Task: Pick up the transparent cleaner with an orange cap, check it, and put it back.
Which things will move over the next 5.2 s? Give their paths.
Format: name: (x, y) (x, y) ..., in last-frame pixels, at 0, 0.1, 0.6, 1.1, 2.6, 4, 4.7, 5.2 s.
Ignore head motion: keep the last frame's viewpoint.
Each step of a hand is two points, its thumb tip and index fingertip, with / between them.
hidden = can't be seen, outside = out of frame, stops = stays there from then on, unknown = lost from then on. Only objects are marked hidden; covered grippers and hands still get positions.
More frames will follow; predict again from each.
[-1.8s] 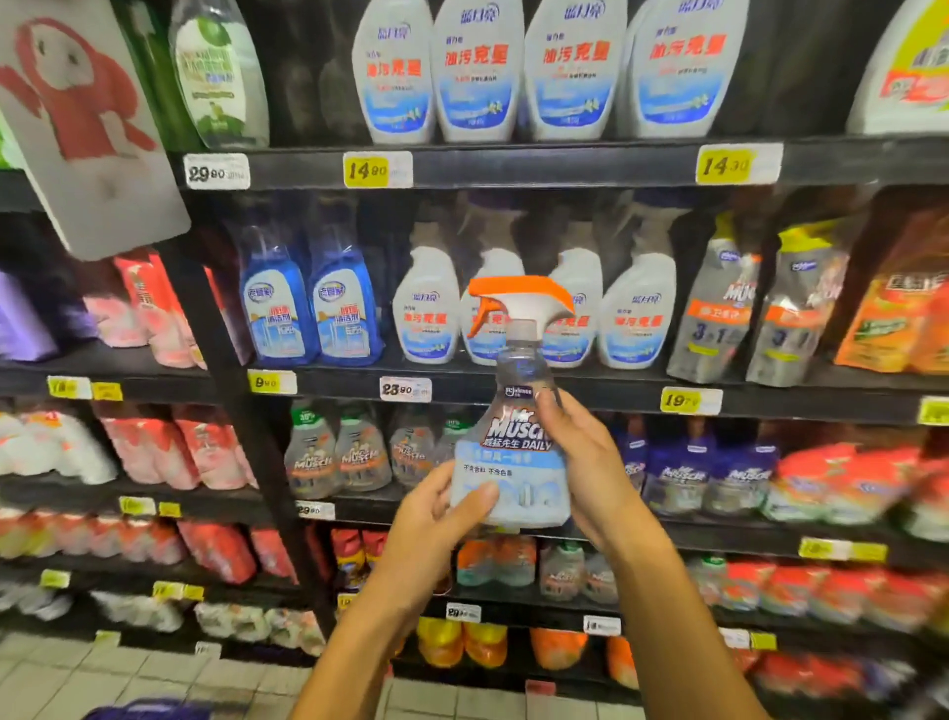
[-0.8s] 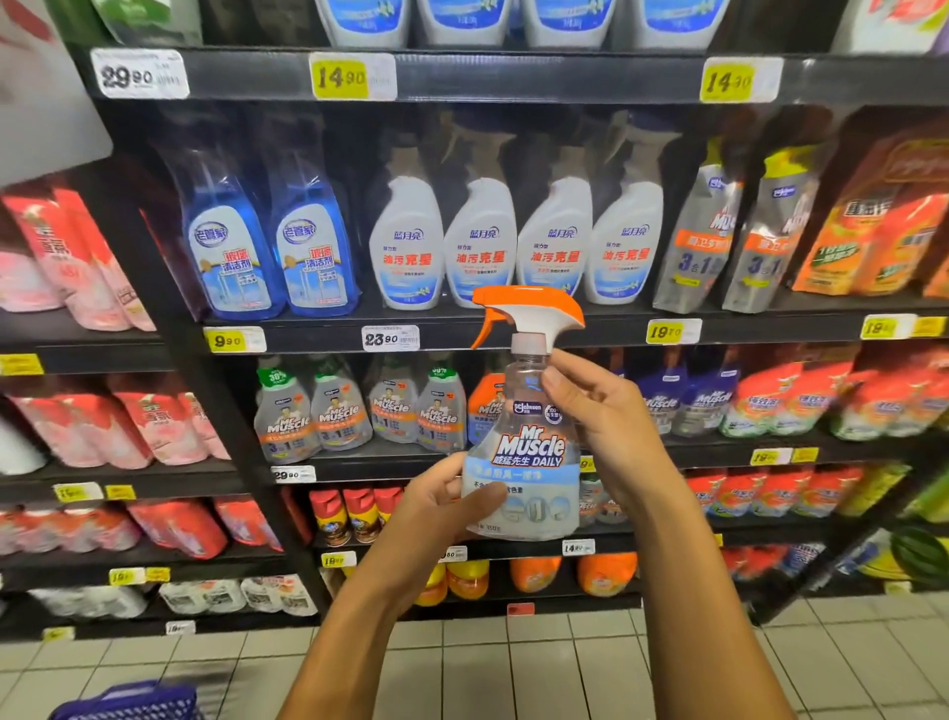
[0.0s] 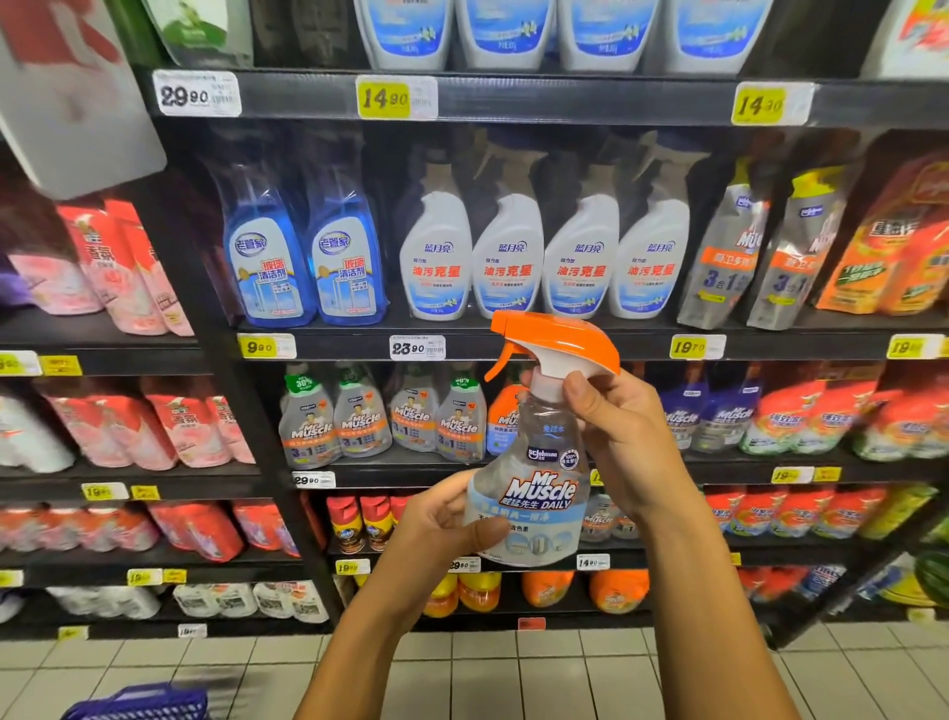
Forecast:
clear Mr Muscle spray bottle with orange trigger: (538, 453) (535, 447) (517, 418) (571, 423) (542, 372) (538, 345) (497, 328) (501, 335)
left hand: (510, 523)/(514, 474) (510, 524)/(508, 468) (487, 459)/(484, 409) (521, 452)/(522, 401) (489, 377)/(564, 393) (514, 406)/(545, 385) (445, 354)/(513, 348) (471, 384)/(491, 361)
right hand: (565, 379)/(539, 360) (564, 379)/(535, 358) (522, 448)/(516, 387) (554, 406)/(527, 362) (531, 287)/(516, 317) (549, 281)/(502, 284) (504, 275)/(495, 279) (503, 297)/(496, 274)

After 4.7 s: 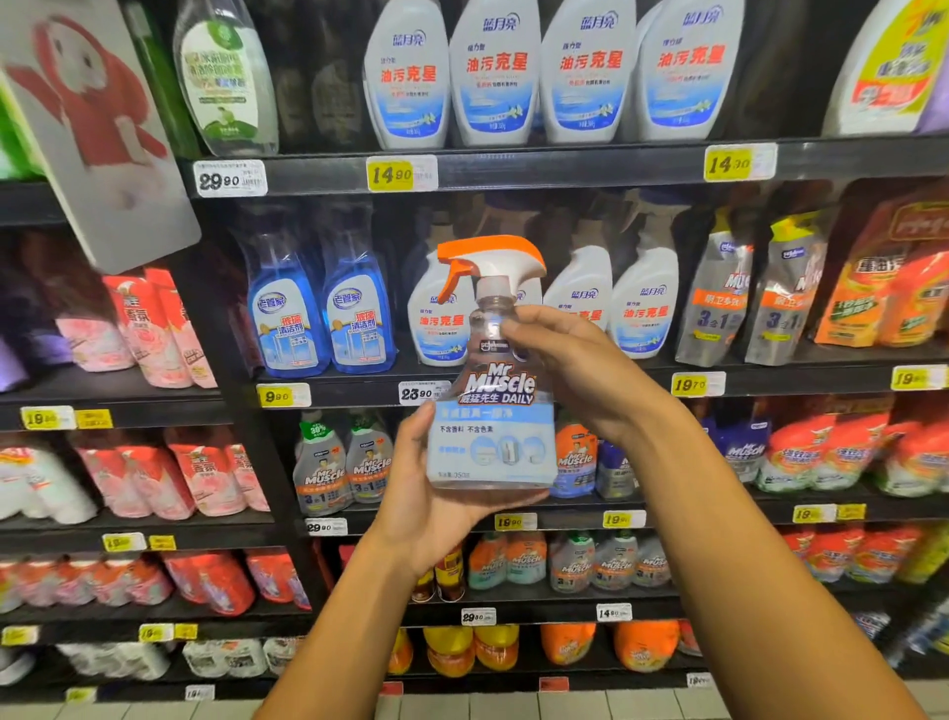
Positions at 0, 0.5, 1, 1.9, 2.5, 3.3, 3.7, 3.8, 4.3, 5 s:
clear Mr Muscle spray bottle with orange trigger: (494, 374) (497, 381) (451, 414) (509, 379) (509, 380) (499, 371) (480, 346) (477, 349) (478, 394) (520, 352)
left hand: (445, 400)/(510, 393) (470, 428)/(490, 405) (445, 428)/(455, 412) (483, 430)/(485, 400) (475, 364)/(497, 378) (470, 375)/(482, 370) (452, 420)/(460, 383) (446, 428)/(455, 391) (464, 458)/(493, 420) (494, 424)/(474, 390)
right hand: (498, 326)/(490, 330) (498, 346)/(491, 325) (477, 423)/(448, 372) (523, 338)/(503, 328) (510, 325)/(490, 335) (494, 317)/(471, 332) (483, 302)/(461, 296) (477, 308)/(461, 293) (477, 324)/(449, 322) (536, 281)/(487, 291)

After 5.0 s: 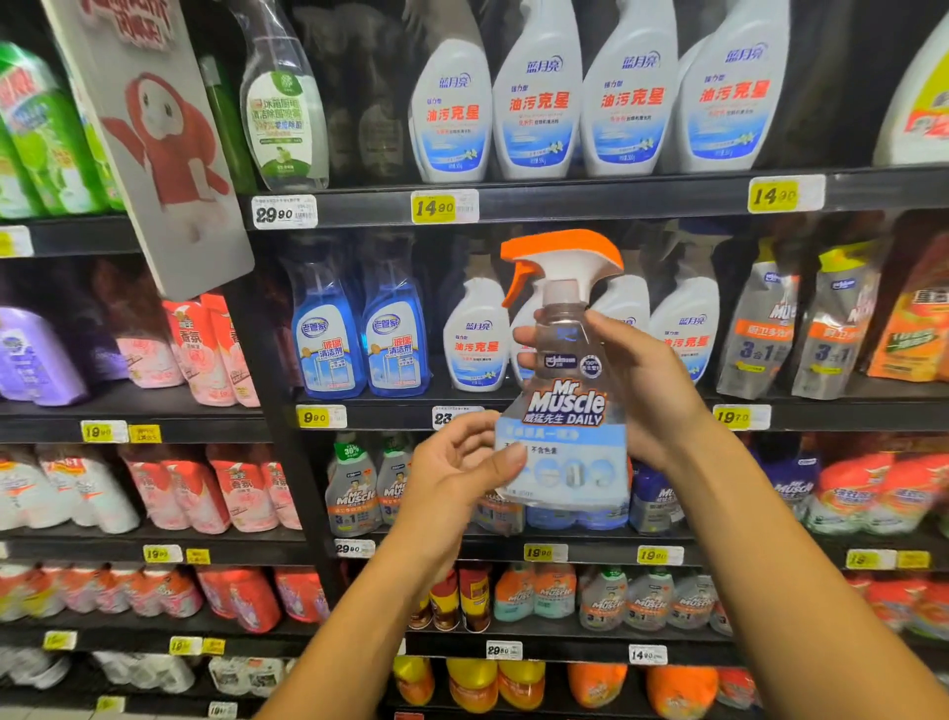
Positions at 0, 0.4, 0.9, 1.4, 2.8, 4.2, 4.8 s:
clear Mr Muscle spray bottle with orange trigger: (564, 386) (568, 382) (572, 422) (558, 412) (534, 363) (424, 270) (331, 63)
left hand: (537, 458)/(515, 422) (588, 456)/(552, 427) (611, 522)/(541, 439) (578, 495)/(549, 441) (488, 410)/(511, 383) (379, 336)/(397, 327) (291, 128)/(314, 123)
right hand: (581, 316)/(532, 325) (585, 329)/(544, 340) (570, 354)/(536, 384) (568, 347)/(555, 383) (557, 313)/(523, 317) (453, 229)/(428, 243) (369, 79)/(353, 25)

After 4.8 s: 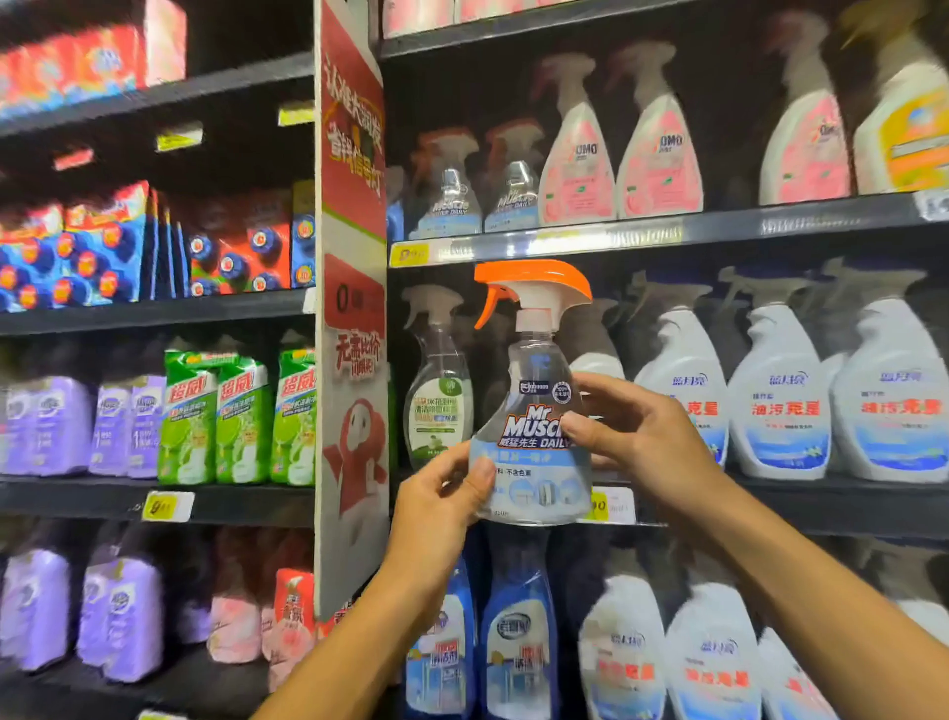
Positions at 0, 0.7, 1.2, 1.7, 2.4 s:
clear Mr Muscle spray bottle with orange trigger: (534, 408) (531, 192) (486, 148) (464, 172) (455, 179)
left hand: (493, 463)/(503, 448) (493, 216)/(497, 219) (458, 155)/(455, 169) (440, 191)/(435, 200) (430, 210)/(416, 203)
right hand: (566, 420)/(563, 386) (544, 184)/(546, 181) (499, 137)/(509, 149) (475, 170)/(480, 174) (467, 201)/(474, 189)

